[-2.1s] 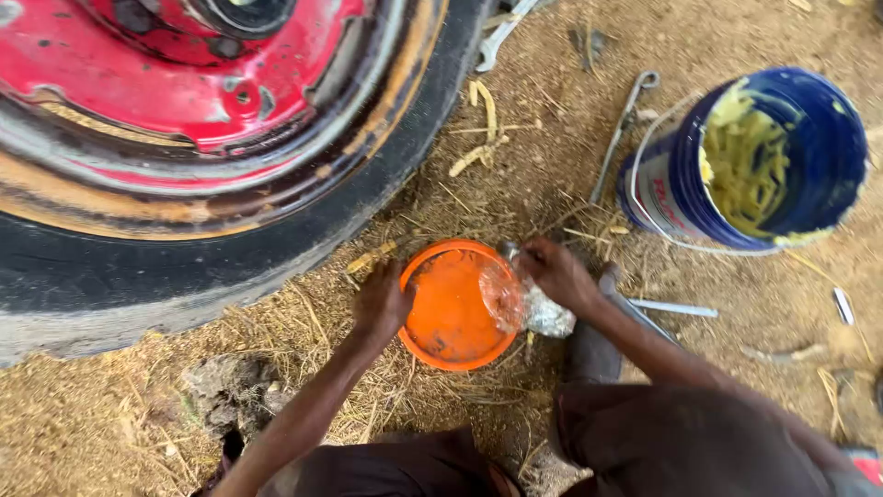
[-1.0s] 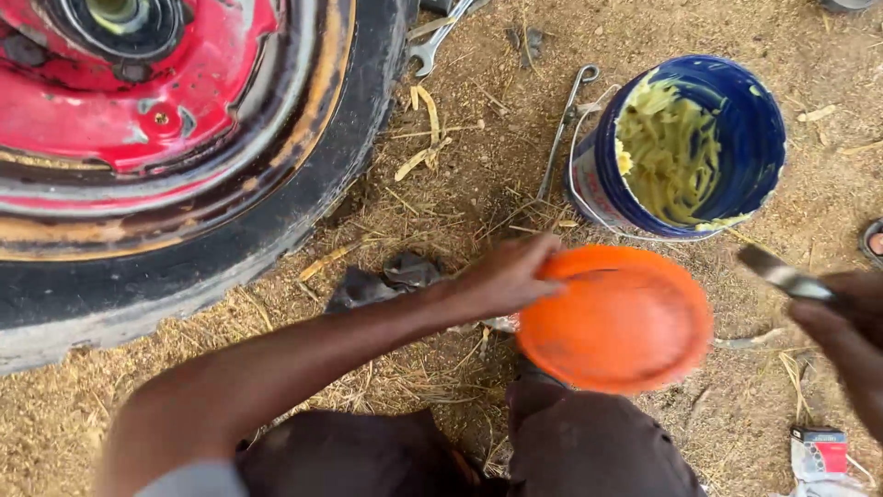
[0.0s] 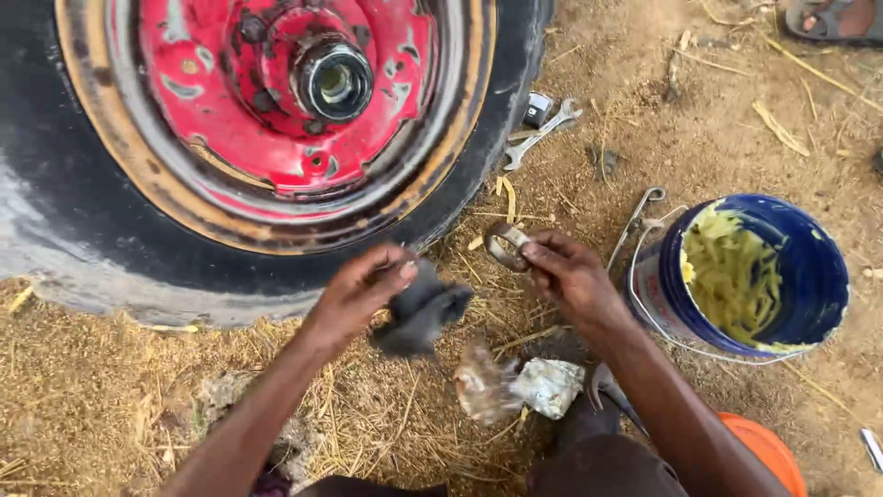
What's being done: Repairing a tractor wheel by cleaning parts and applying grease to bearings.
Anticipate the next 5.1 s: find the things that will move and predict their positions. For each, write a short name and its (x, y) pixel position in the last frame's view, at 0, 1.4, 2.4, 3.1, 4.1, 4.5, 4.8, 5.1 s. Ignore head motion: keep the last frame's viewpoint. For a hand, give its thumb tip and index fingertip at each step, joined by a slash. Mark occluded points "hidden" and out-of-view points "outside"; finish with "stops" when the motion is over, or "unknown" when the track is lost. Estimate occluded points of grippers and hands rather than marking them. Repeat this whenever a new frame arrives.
steel bearing race ring: (508, 246) hidden hidden (390, 212) (387, 208) (439, 261) (479, 243) (405, 161)
dark grey rag: (418, 312) (446, 248) (427, 241) (419, 204) (444, 249) (442, 281) stops
claw hammer: (614, 391) (614, 391) (614, 391) (614, 391) (614, 391) (614, 391) (629, 398) (610, 345)
left hand: (409, 277)/(416, 273) (427, 253)/(424, 218) (386, 216)/(386, 199) (390, 222)/(369, 200) (360, 222)/(355, 190) (427, 259)/(428, 243) (450, 239)/(459, 216) (390, 156)/(387, 120)
right hand: (536, 250)/(526, 253) (457, 195)/(449, 203) (434, 225)/(421, 205) (420, 214)/(426, 189) (458, 239)/(467, 210) (604, 343)/(610, 338) (629, 420)/(638, 399) (598, 363)/(609, 353)

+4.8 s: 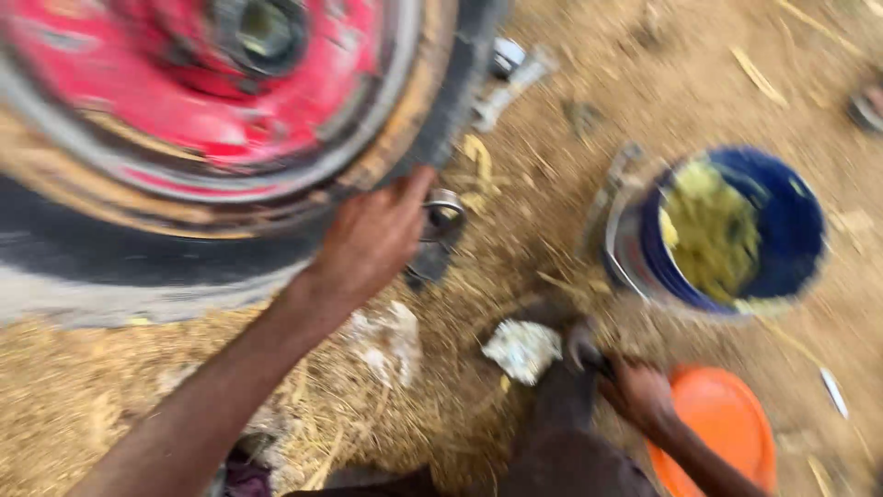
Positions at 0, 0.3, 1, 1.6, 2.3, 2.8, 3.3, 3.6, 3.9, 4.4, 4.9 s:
steel bearing race ring: (440, 217) (349, 125) outside outside (265, 26) (273, 44) (273, 41) (265, 17) (242, 12) (244, 3) (264, 26)
claw hammer: (600, 362) (581, 315) (356, 86) (342, 74) (331, 90) (317, 110) (325, 129) (340, 134) (273, 96) (305, 28) outside
left hand: (408, 214)/(417, 187) (331, 120)/(323, 76) (242, 14)/(232, 2) (235, 5)/outside (232, 25)/outside (261, 42)/outside (255, 40)/outside (252, 24)/outside (257, 23)/outside (242, 13)/outside (266, 56)/(269, 89)
right hand: (600, 382)/(608, 361) (570, 331)/(580, 321) (346, 127)/(358, 127) (332, 93)/(335, 44) (345, 113)/(346, 69) (337, 155)/(335, 109) (320, 153)/(334, 108) (335, 141)/(339, 105) (285, 109)/(287, 64) (302, 45)/outside (265, 1)/outside

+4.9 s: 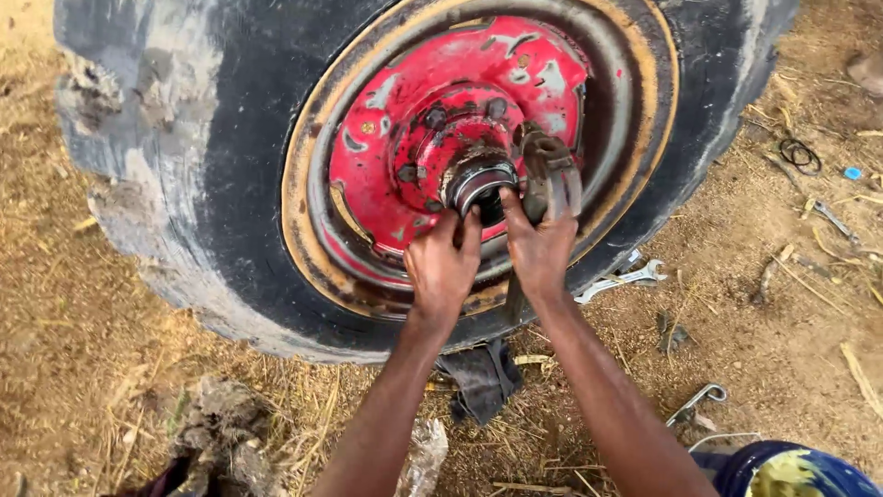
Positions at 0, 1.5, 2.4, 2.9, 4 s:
steel bearing race ring: (486, 193) (488, 185) (485, 188) (493, 189) (493, 210)
claw hammer: (535, 207) (561, 277) (537, 245) (574, 247) (525, 323)
left hand: (476, 213)/(461, 231) (469, 210)/(469, 230) (469, 214)/(472, 233) (471, 213)/(470, 226) (491, 207)/(527, 191)
right hand: (506, 190)/(534, 159) (532, 264)/(527, 249) (517, 246)/(527, 220) (539, 258)/(558, 223) (511, 296)/(515, 289)

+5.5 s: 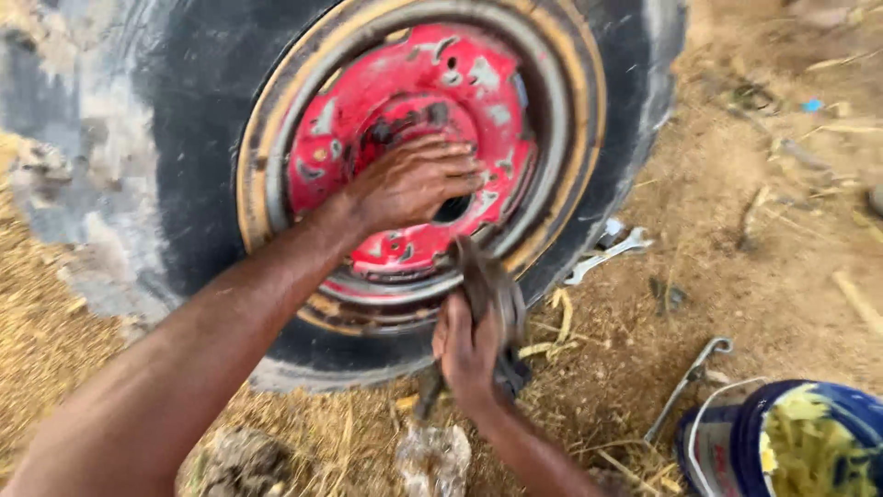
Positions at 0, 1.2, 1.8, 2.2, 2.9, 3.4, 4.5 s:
steel bearing race ring: (454, 204) (458, 194) (457, 189) (457, 194) (460, 222) (449, 205) (454, 197)
claw hammer: (476, 306) (489, 253) (528, 266) (518, 254) (508, 232) (532, 217) (524, 231)
left hand: (435, 200)/(480, 186) (450, 189)/(442, 141) (448, 189)/(441, 140) (436, 193)/(438, 154) (457, 234)/(473, 251) (457, 217)/(477, 231) (462, 221)/(487, 226)
right hand: (449, 301)/(447, 296) (474, 225)/(483, 201) (506, 231)/(504, 226) (491, 230)/(493, 237) (486, 224)/(492, 201) (499, 207)/(498, 180) (507, 248)/(503, 222)

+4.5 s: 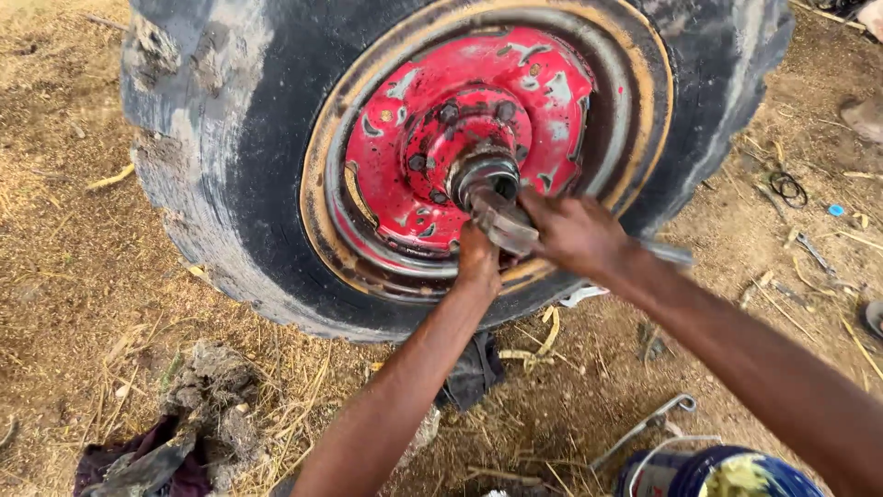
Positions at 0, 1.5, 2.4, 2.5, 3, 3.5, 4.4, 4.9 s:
steel bearing race ring: (488, 181) (510, 226) (490, 186) (488, 182) (490, 184) (488, 182) (487, 174) (490, 187)
claw hammer: (549, 232) (550, 272) (545, 239) (539, 236) (550, 240) (560, 227) (550, 233) (576, 233)
left hand: (489, 206)/(509, 218) (502, 231)/(478, 231) (483, 212)/(496, 216) (486, 215)/(497, 217) (481, 215)/(495, 230) (482, 207)/(498, 231) (470, 219)/(480, 212) (487, 215)/(495, 232)
right hand: (527, 243)/(533, 218) (530, 245)/(545, 212) (521, 240)/(517, 203) (518, 234)/(533, 207) (524, 245)/(523, 209) (553, 239)/(542, 202) (509, 242)/(516, 203) (555, 237)/(513, 221)

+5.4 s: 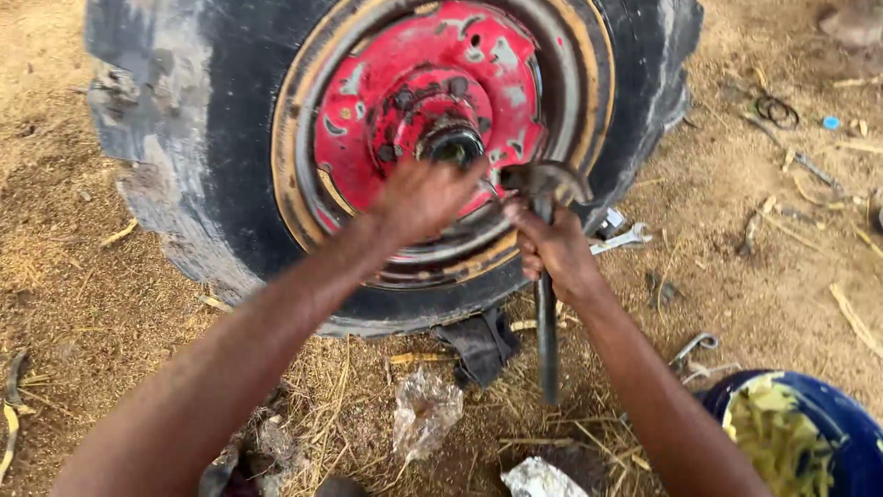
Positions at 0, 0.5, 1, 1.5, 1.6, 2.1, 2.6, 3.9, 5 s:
steel bearing race ring: (455, 155) (444, 175) (449, 177) (445, 176) (444, 175) (442, 177) (445, 162) (437, 148) (440, 159)
claw hammer: (544, 242) (517, 320) (455, 273) (446, 275) (466, 281) (448, 263) (485, 216) (471, 213) (489, 237)
left hand: (457, 194)/(474, 156) (436, 160)/(479, 163) (441, 157)/(478, 162) (438, 165)/(475, 162) (436, 165)/(473, 165) (439, 166)/(478, 157) (447, 155)/(436, 128) (425, 162)/(414, 187) (439, 182)/(440, 197)
right hand: (502, 219)/(519, 233) (512, 266)/(507, 262) (437, 272)/(428, 278) (439, 258)/(426, 272) (456, 268)/(437, 281) (436, 256)/(425, 271) (462, 195)/(464, 202) (482, 225)/(485, 207) (473, 224)/(472, 248)

